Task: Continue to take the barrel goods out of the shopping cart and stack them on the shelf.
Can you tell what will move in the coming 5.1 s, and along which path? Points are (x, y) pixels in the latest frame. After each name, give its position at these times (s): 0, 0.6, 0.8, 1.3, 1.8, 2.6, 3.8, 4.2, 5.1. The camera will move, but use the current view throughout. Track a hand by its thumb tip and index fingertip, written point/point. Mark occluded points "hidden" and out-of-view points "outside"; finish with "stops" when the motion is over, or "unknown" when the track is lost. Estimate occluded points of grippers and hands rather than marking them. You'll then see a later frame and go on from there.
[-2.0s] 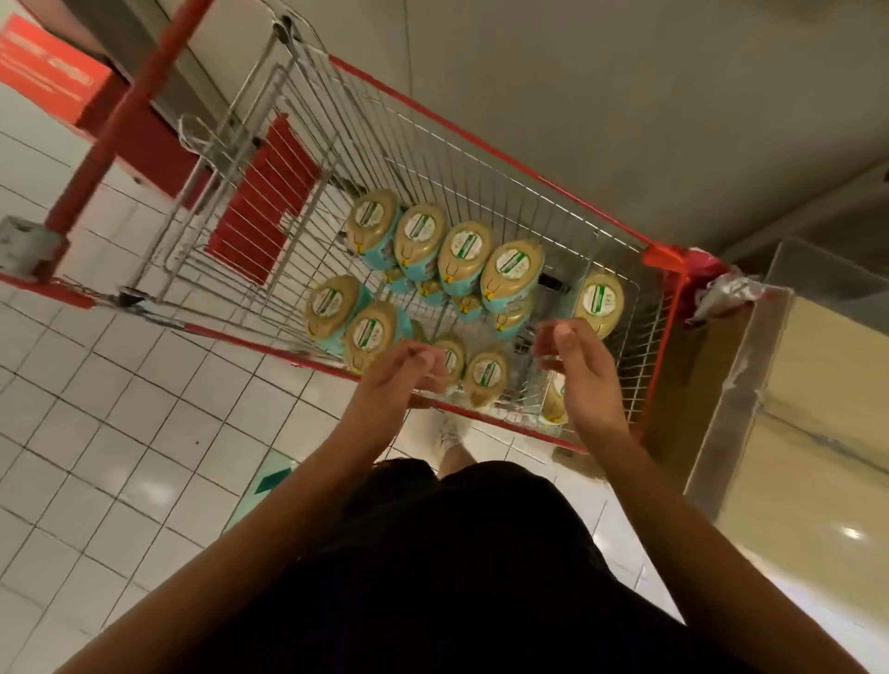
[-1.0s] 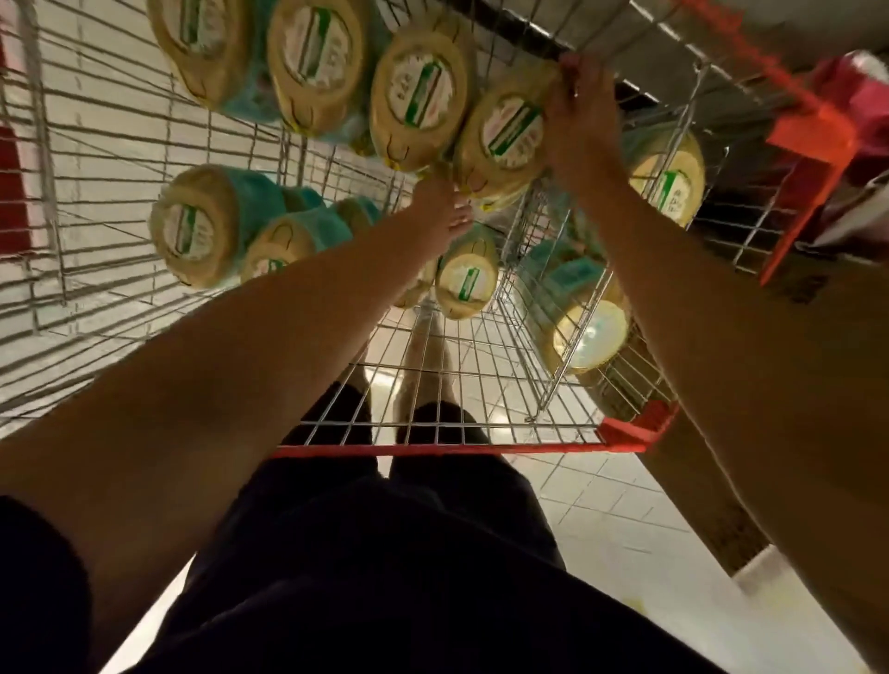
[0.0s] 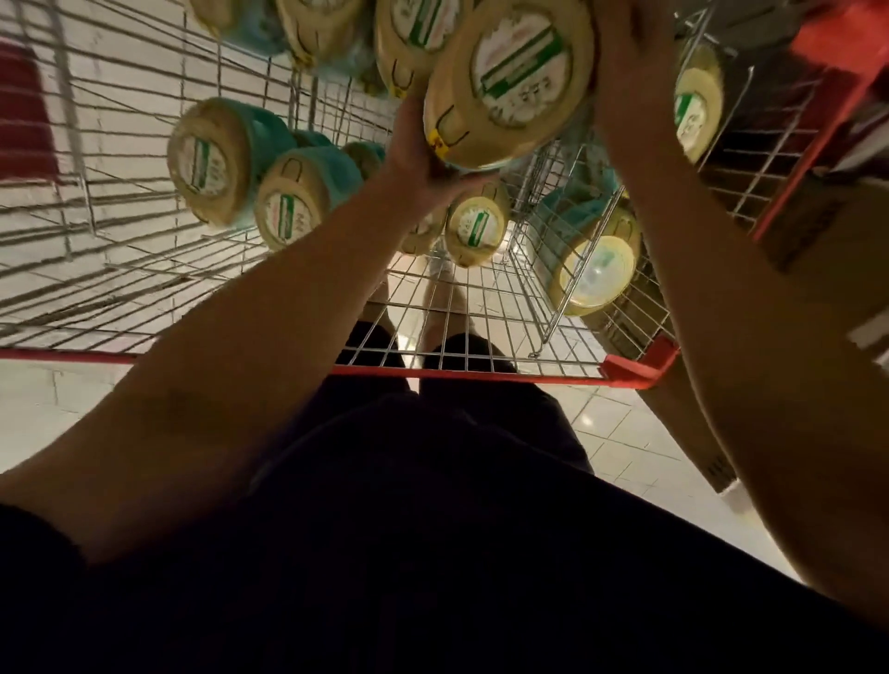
teal detergent tub with gold lid: hidden (466, 200) (452, 304) (644, 656) outside outside outside outside outside

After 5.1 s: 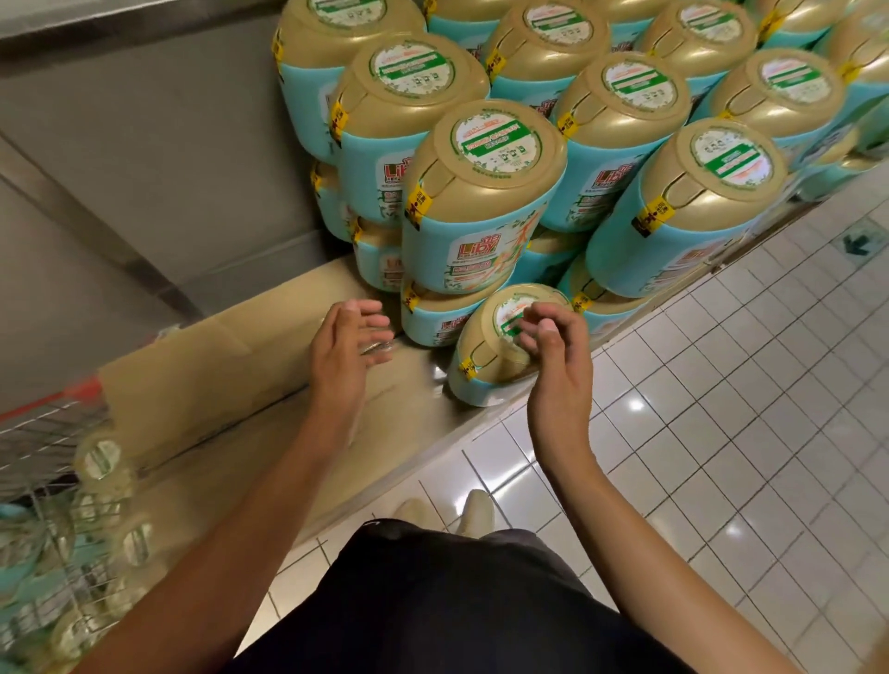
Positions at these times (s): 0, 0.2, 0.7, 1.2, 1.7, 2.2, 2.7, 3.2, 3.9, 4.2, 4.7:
left hand: (348, 307)/(378, 309) (344, 349)/(374, 355) (347, 480)/(380, 475) outside outside outside outside outside outside/(1, 584) outside outside
right hand: (546, 321)/(531, 309) (548, 344)/(529, 330) (568, 435)/(540, 433) (513, 630)/(491, 655) outside outside outside outside outside outside/(2, 516) outside

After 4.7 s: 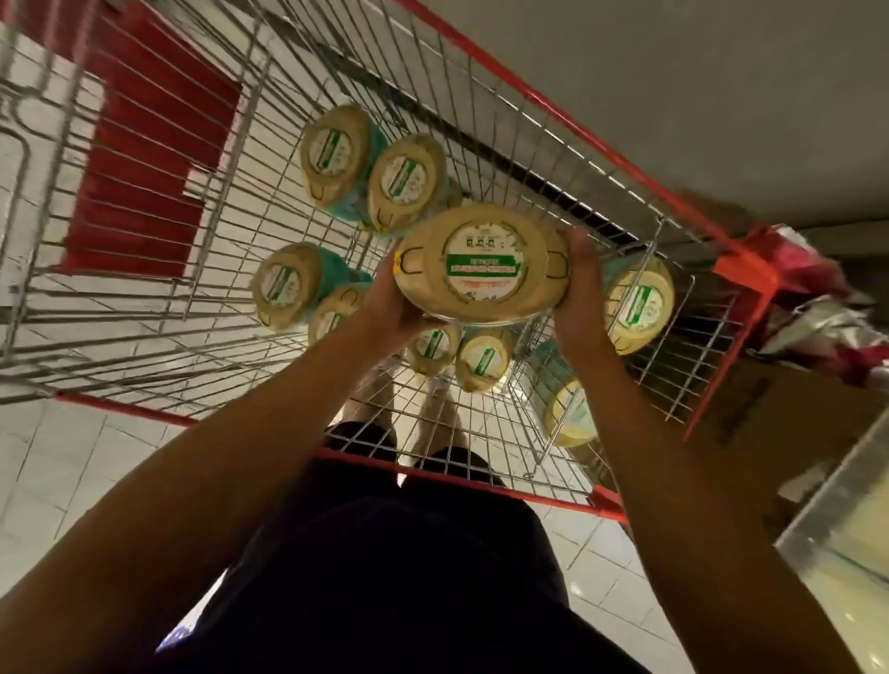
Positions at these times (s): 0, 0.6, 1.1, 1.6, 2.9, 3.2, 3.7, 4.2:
teal detergent tub with gold lid: (482, 264) (489, 421) outside outside outside outside outside outside
left hand: (413, 247)/(449, 262) (402, 356)/(453, 377) (469, 534)/(500, 576) outside outside outside outside outside
right hand: (578, 230)/(529, 232) (634, 412)/(577, 433) outside outside outside outside outside outside

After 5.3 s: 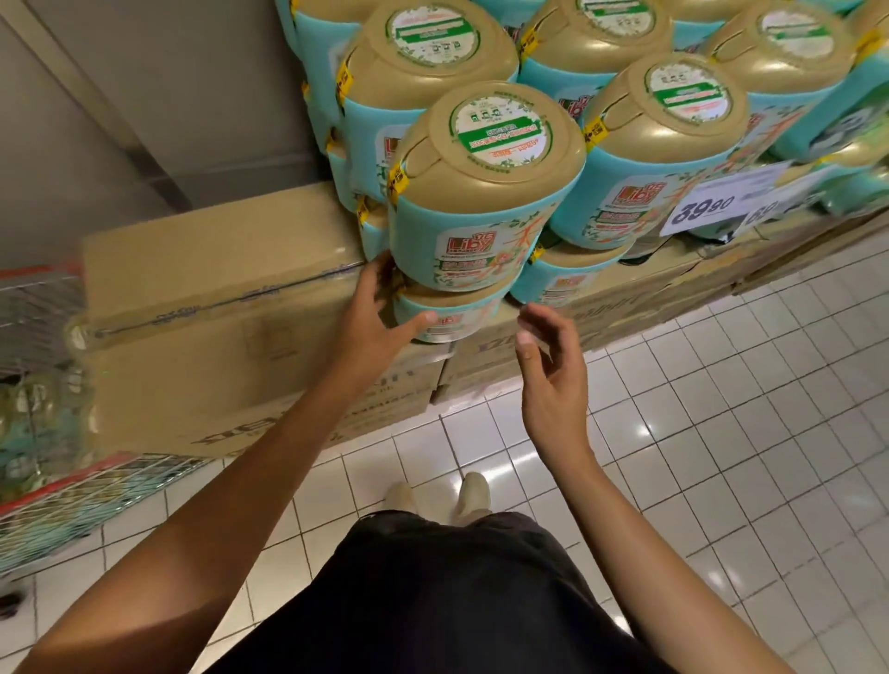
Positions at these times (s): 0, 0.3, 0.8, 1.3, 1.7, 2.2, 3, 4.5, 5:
left hand: (435, 316)/(395, 254) (386, 367)/(372, 331) (380, 608)/(376, 568) outside outside outside outside unknown
right hand: (522, 331)/(528, 304) (525, 388)/(518, 372) (556, 502)/(533, 507) outside outside outside outside unknown

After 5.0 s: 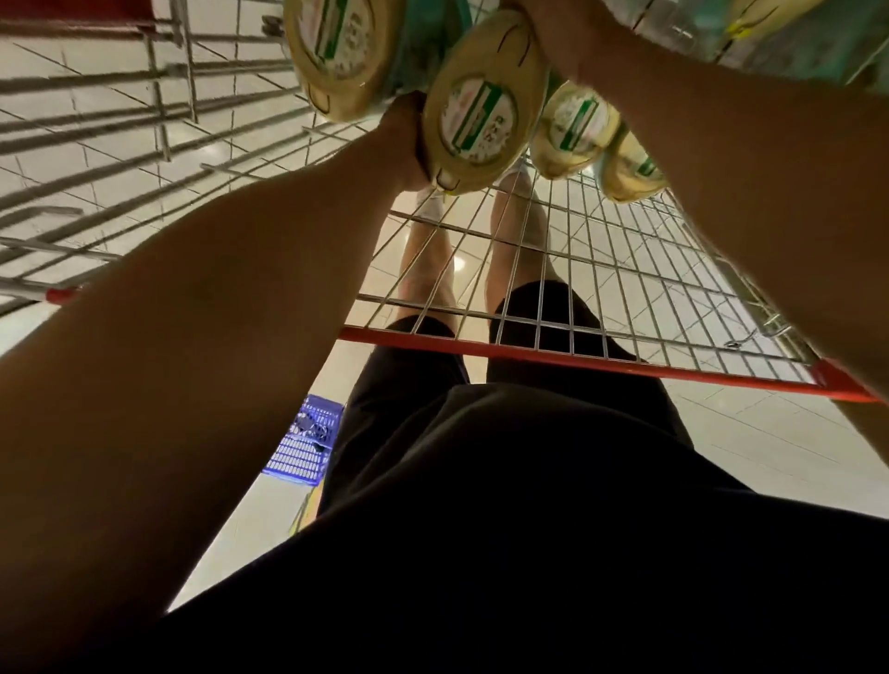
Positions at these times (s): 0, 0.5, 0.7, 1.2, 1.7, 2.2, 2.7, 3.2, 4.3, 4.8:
teal detergent tub with gold lid: hidden hidden (482, 17) (673, 190) outside outside outside outside outside outside

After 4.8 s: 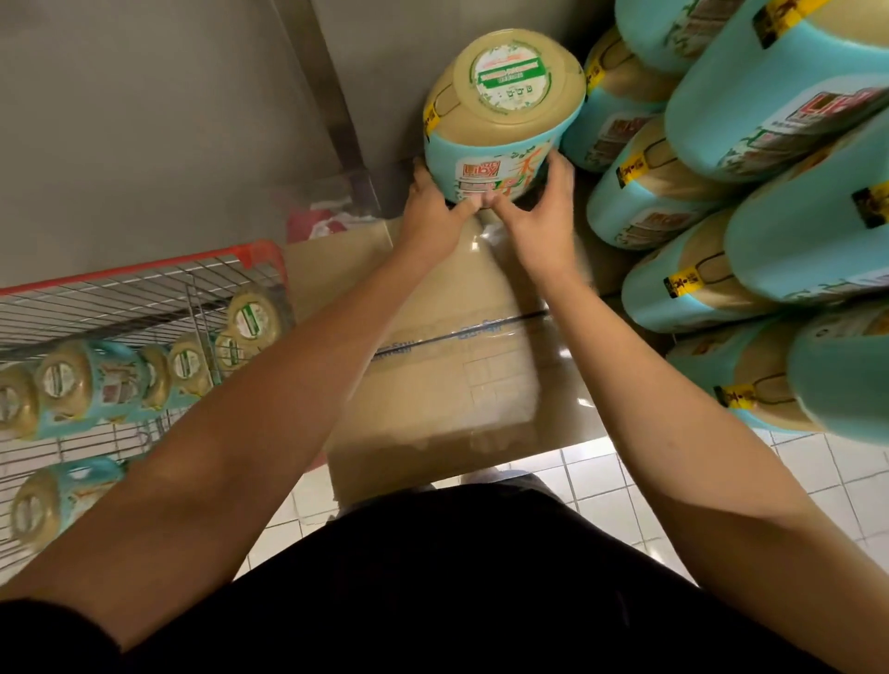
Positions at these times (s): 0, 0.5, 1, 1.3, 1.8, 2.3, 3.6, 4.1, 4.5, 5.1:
teal detergent tub with gold lid: (58, 500) (58, 500) (58, 500) (58, 500) (58, 500) (58, 500) (58, 500) (77, 491) (55, 490) outside
left hand: (477, 200)/(417, 163) (402, 337)/(405, 321) (377, 516)/(387, 505) (309, 673)/(318, 666) outside outside (2, 563)/(35, 555) (64, 534)/(85, 514) (33, 524)/(66, 514) outside
right hand: (486, 195)/(535, 155) (502, 343)/(516, 317) (502, 532)/(504, 508) (464, 654)/(454, 641) outside outside (20, 470)/(43, 475) (78, 451)/(70, 463) (69, 446)/(53, 461) outside

